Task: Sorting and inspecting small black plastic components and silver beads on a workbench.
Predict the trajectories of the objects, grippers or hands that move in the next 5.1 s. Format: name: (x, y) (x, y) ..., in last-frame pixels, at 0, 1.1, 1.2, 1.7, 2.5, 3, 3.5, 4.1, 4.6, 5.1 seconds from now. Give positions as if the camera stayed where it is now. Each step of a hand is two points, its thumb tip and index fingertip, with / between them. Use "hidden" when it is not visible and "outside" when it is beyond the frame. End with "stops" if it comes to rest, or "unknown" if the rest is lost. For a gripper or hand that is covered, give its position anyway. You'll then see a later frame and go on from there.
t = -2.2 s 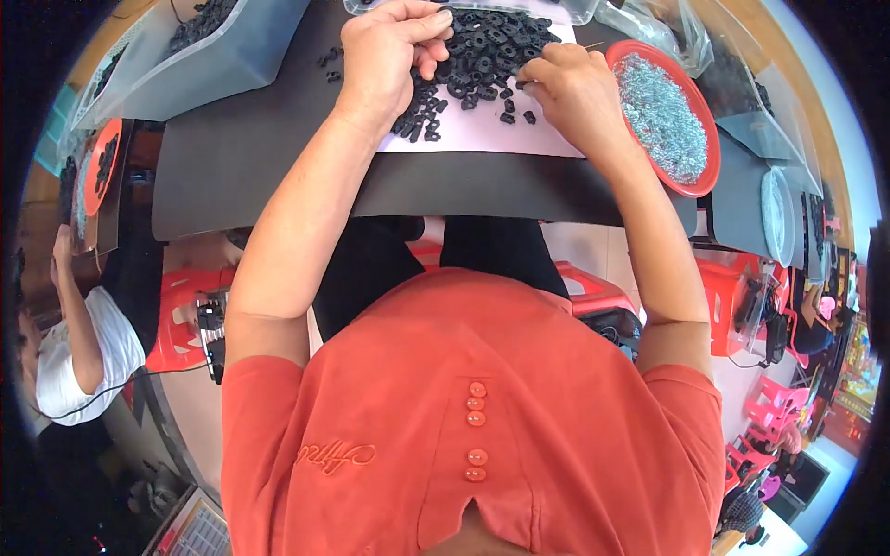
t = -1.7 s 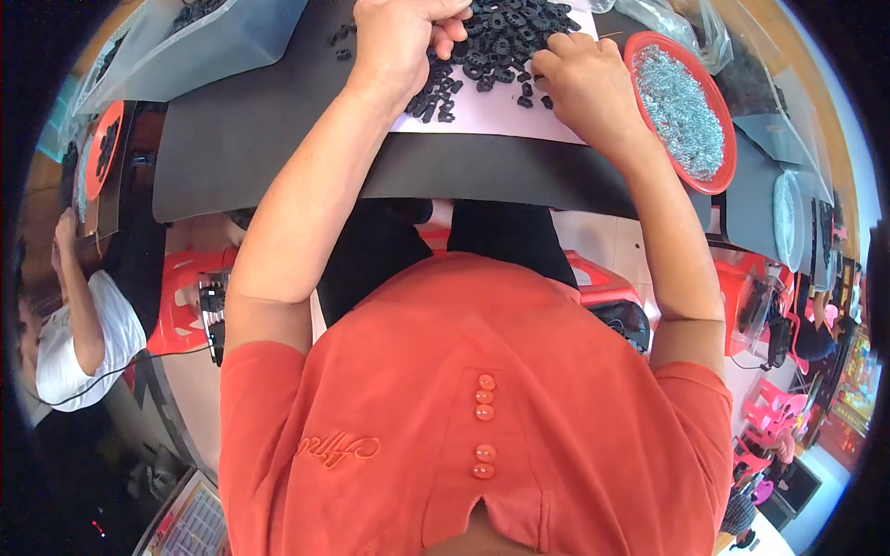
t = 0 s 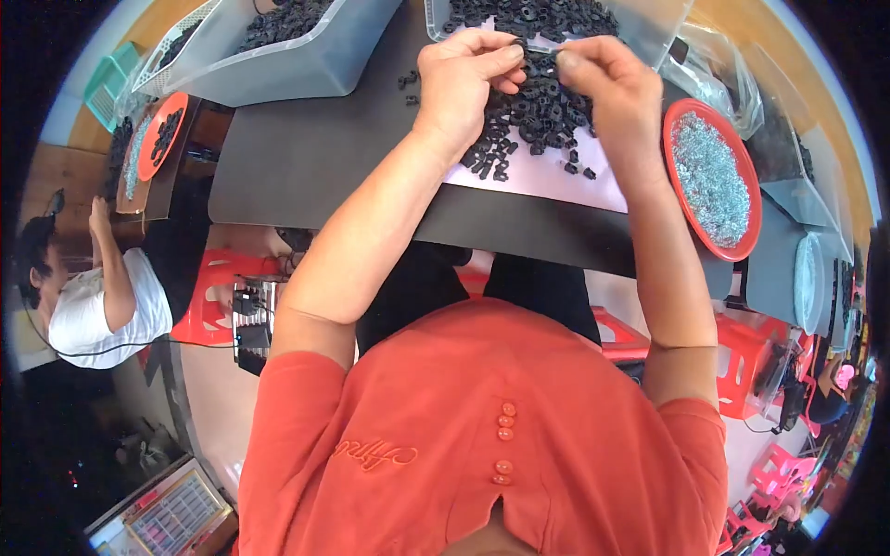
black plastic ring component: (520, 46) (539, 78) (540, 77) (542, 80) (535, 71) (536, 69) (542, 80) (538, 88) (533, 87) (537, 78)
left hand: (515, 49)/(518, 46) (539, 81)/(539, 75) (538, 82)/(538, 77) (534, 83)/(532, 77) (528, 74)/(528, 76) (529, 71)/(532, 74) (539, 87)/(540, 87) (529, 93)/(528, 89) (527, 94)/(525, 89) (531, 80)/(531, 81)
right hand: (551, 66)/(548, 66) (552, 71)/(540, 70) (553, 73)/(541, 71) (554, 79)/(548, 74) (538, 86)/(541, 63) (530, 87)/(540, 62) (556, 80)/(550, 73) (548, 89)/(547, 82) (539, 95)/(542, 81) (520, 96)/(536, 72)

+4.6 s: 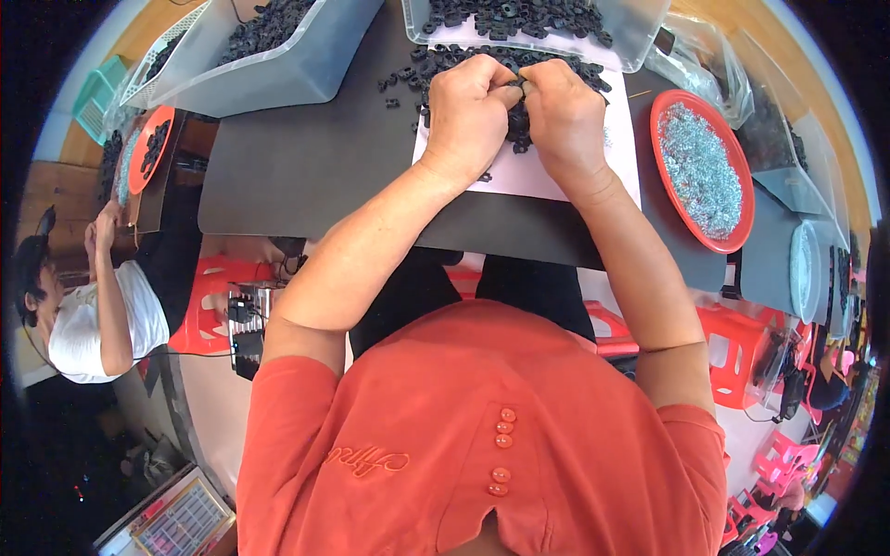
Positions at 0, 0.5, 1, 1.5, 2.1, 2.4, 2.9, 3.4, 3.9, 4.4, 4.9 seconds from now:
black plastic ring component: (519, 83) (522, 74) (531, 75) (525, 68) (528, 66) (534, 76) hidden hidden hidden hidden hidden
left hand: (513, 91)/(510, 86) (516, 77)/(516, 78) (525, 75)/(524, 82) (516, 64)/(522, 77) (516, 65)/(525, 75) (524, 74)/(532, 82) (475, 25)/(468, 32) (221, 106)/(215, 106) (413, 327)/(414, 326) (415, 334)/(418, 331) (405, 339)/(407, 336)
right hand: (525, 91)/(527, 77) (505, 93)/(521, 68) (512, 84)/(526, 66) (515, 85)/(533, 68) (514, 85)/(531, 58) (520, 89)/(536, 70) (514, 90)/(537, 46) (547, 53)/(553, 36) (571, 49)/(574, 45) stops

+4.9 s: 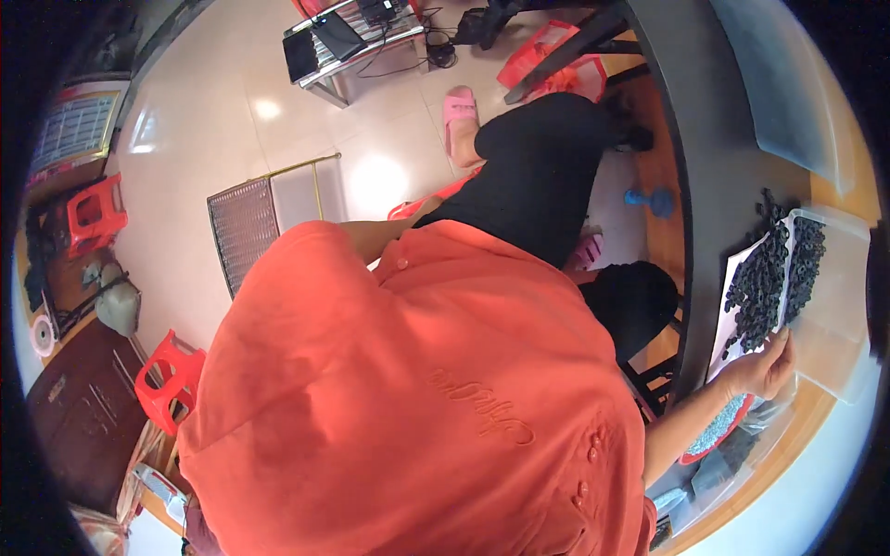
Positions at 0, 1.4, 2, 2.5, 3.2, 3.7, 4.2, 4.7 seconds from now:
left hand: (444, 204)/(445, 203) (447, 214)/(449, 212) (450, 209)/(452, 207) (464, 201)/(462, 185) (522, 180)/(536, 168) (476, 189)/(473, 192) (482, 204)/(473, 208) (478, 212)/(469, 215)
right hand: (785, 335)/(788, 332) (784, 329)/(783, 322) (785, 328)/(782, 321) (783, 332)/(782, 330) (778, 358)/(777, 359) (783, 340)/(781, 340) stops

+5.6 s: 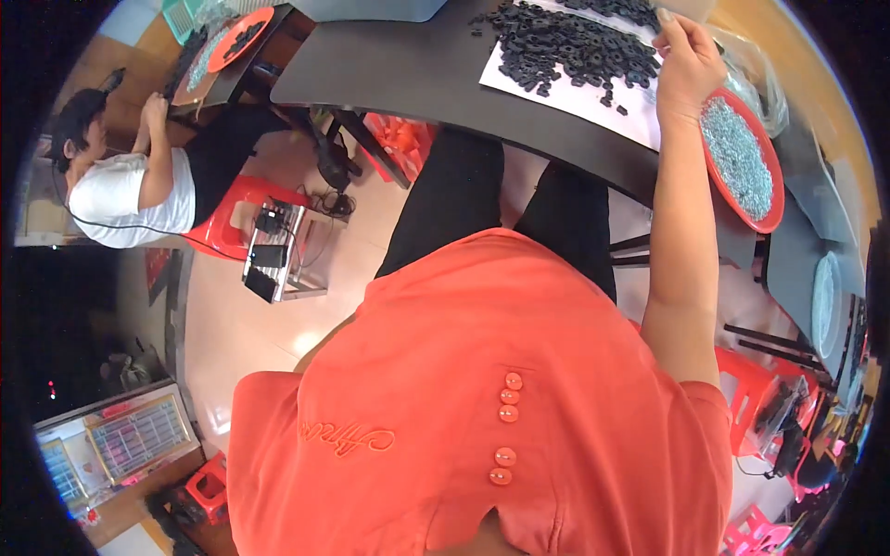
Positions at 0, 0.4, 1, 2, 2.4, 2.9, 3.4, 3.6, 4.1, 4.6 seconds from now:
left hand: (404, 243)/(405, 248) (376, 199)/(380, 208) (629, 98)/(638, 91) (612, 106)/(619, 94) (612, 87)/(622, 81) (623, 104)/(638, 101) (636, 56)/(635, 56) (630, 49)/(628, 54) (634, 53)/(633, 55) (622, 40)/(625, 53)
right hand: (663, 15)/(661, 17) (674, 18)/(670, 22) (713, 32)/(710, 36) (720, 31)/(714, 31) (718, 16)/(715, 20) (707, 29)/(703, 29) (689, 35)/(687, 36) (653, 42)/(652, 39) (640, 42)/(635, 36) (644, 42)/(641, 34)

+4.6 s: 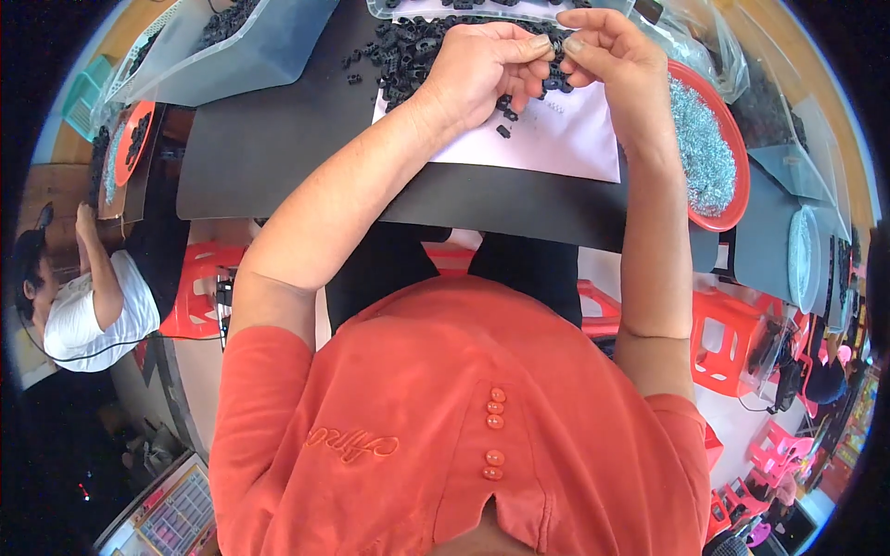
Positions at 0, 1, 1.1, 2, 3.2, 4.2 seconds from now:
left hand: (541, 41)/(546, 57) (556, 56)/(547, 62) (556, 55)/(548, 62) (536, 34)/(534, 51) (474, 95)/(469, 73) (512, 41)/(517, 42)
right hand: (569, 39)/(564, 28) (568, 43)/(556, 29) (569, 44)/(561, 29) (566, 49)/(561, 40) (578, 30)/(565, 22) (550, 37)/(540, 29)

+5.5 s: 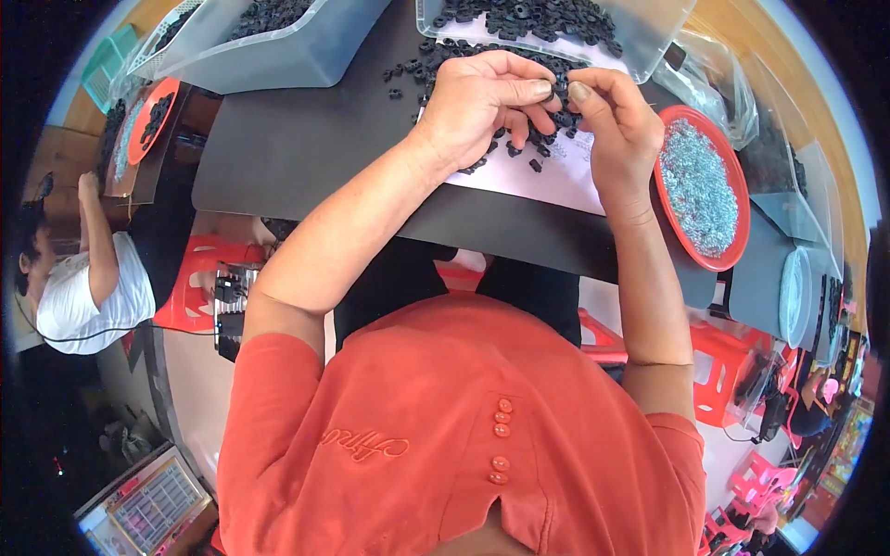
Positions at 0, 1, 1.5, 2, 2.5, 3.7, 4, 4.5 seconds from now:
black plastic ring component: (559, 88) (529, 55) (528, 49) (497, 33) (506, 38) (529, 71) (532, 72) (533, 79)
left hand: (544, 83)/(550, 82) (520, 56)/(521, 59) (524, 55)/(518, 56) (482, 30)/(492, 33) (495, 36)/(503, 34) (519, 79)/(519, 71) stops
right hand: (577, 89)/(574, 80) (558, 95)/(555, 65) (546, 162)/(551, 157) (462, 94)/(461, 91) (519, 71)/(513, 65) (540, 69)/(539, 65) (543, 74)/(537, 65) (545, 78)/(536, 69)

